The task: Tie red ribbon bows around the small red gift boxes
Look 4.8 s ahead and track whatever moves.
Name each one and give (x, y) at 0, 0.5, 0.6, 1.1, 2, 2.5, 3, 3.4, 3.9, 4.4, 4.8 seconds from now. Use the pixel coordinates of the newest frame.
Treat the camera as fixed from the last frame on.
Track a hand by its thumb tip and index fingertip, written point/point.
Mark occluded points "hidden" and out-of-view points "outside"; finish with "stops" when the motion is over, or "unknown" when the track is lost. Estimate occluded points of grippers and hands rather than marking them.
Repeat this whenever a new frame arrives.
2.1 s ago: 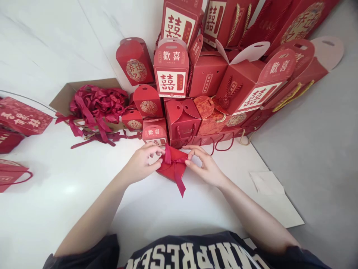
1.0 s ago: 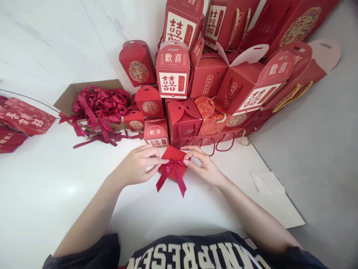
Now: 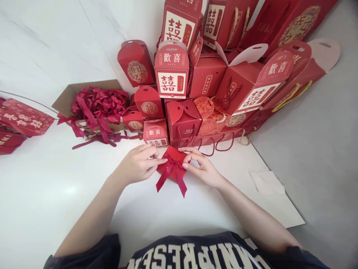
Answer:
left hand: (157, 161)/(167, 161) (160, 161)/(172, 156) (159, 159)/(169, 155) (166, 160)/(167, 167) (170, 156)/(164, 166) (171, 157)/(163, 166) (173, 156)/(164, 166) (175, 163)/(166, 166) (177, 162)/(165, 168) (179, 170)/(172, 168) (177, 173)/(173, 166)
right hand: (184, 165)/(185, 168) (184, 164)/(184, 168) (184, 164)/(184, 168) (185, 162)/(185, 166) (190, 155)/(190, 157) (189, 166)/(195, 179) (197, 177)/(205, 178) (208, 181)/(207, 182) (186, 160)/(183, 159) (181, 162)/(186, 166) (181, 161)/(189, 166)

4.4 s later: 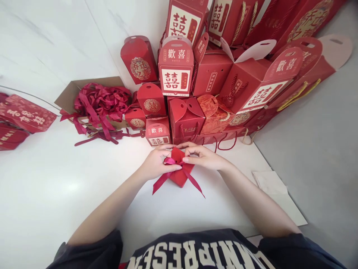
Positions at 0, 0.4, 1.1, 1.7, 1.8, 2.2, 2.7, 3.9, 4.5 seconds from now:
left hand: (181, 167)/(174, 166) (180, 171)/(176, 164) (176, 171)/(167, 166) (172, 155)/(162, 164) (172, 155)/(161, 163) (173, 154)/(162, 163) (170, 158)/(169, 147) (170, 173)/(161, 164) (169, 172)/(158, 163)
right hand: (184, 160)/(189, 164) (184, 159)/(191, 164) (184, 159)/(190, 164) (186, 166)/(189, 163) (188, 163)/(191, 166) (189, 166)/(200, 176) (207, 164)/(206, 168) (186, 165)/(191, 168) (187, 165)/(191, 168)

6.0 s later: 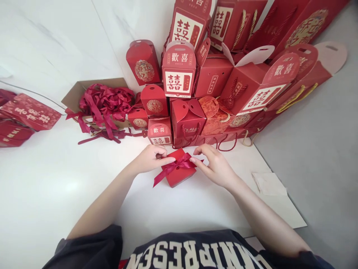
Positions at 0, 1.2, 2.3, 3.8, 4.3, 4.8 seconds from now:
small red gift box with ribbon bow: (179, 167) (177, 167) (179, 168) (172, 175) (176, 176) (84, 170)
left hand: (174, 160)/(159, 163) (170, 159)/(162, 165) (170, 157)/(163, 161) (178, 182)/(162, 153) (185, 184)/(160, 155) (87, 168)/(56, 165)
right hand: (194, 158)/(195, 156) (175, 166)/(177, 165) (198, 171)/(200, 171) (177, 160)/(182, 166) (195, 151)/(187, 147) (230, 161)/(217, 148)

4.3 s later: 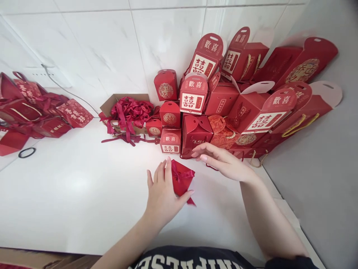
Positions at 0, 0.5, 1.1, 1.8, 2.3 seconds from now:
small red gift box with ribbon bow: (181, 178) (106, 161) (45, 144) stops
left hand: (188, 189)/(170, 159) (108, 161)/(87, 154) (125, 151)/(110, 145) (127, 151)/(116, 143) (176, 140)/(172, 128)
right hand: (200, 157)/(194, 154) (229, 168)/(219, 156) (240, 160)/(232, 149) (239, 158)/(233, 158) (243, 149)/(240, 151)

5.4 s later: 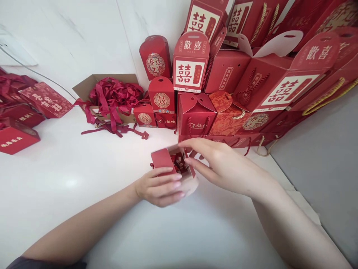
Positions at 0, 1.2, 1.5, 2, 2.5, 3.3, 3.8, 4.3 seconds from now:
small red gift box with white label and cord: (175, 169) (163, 160) (164, 163) (175, 173) (176, 174) (179, 184) stops
long red satin ribbon: hidden hidden hidden hidden (107, 115) (138, 142) (175, 182) (187, 168)
right hand: (192, 159)/(180, 150) (175, 163)/(166, 149) (174, 158)/(164, 151) (181, 159)/(177, 163) (192, 161)/(194, 165) (182, 170)/(166, 168) (198, 136)/(188, 135) (209, 126)/(201, 126)

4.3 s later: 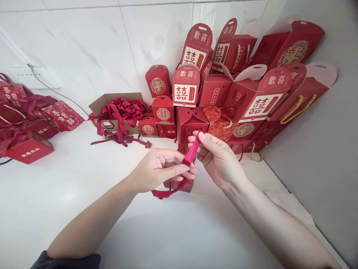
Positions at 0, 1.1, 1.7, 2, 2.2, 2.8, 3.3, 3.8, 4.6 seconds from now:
long red satin ribbon: (185, 166) (210, 192) (217, 194) (223, 190) (223, 190) (223, 189) (223, 190) (222, 189) (215, 186)
left hand: (189, 168)/(194, 170) (169, 155)/(184, 138) (177, 157)/(179, 158) (179, 161)/(181, 162) (181, 163)/(183, 163) (183, 165)/(185, 163) (184, 165)/(188, 163) (185, 164)/(191, 165) (176, 161)/(172, 151)
right hand: (200, 133)/(195, 134) (278, 115)/(255, 150) (207, 159)/(215, 167) (206, 160)/(217, 164) (206, 156)/(218, 161) (203, 155)/(214, 161) (201, 155)/(216, 161) (200, 157)/(213, 165) (182, 152)/(182, 159)

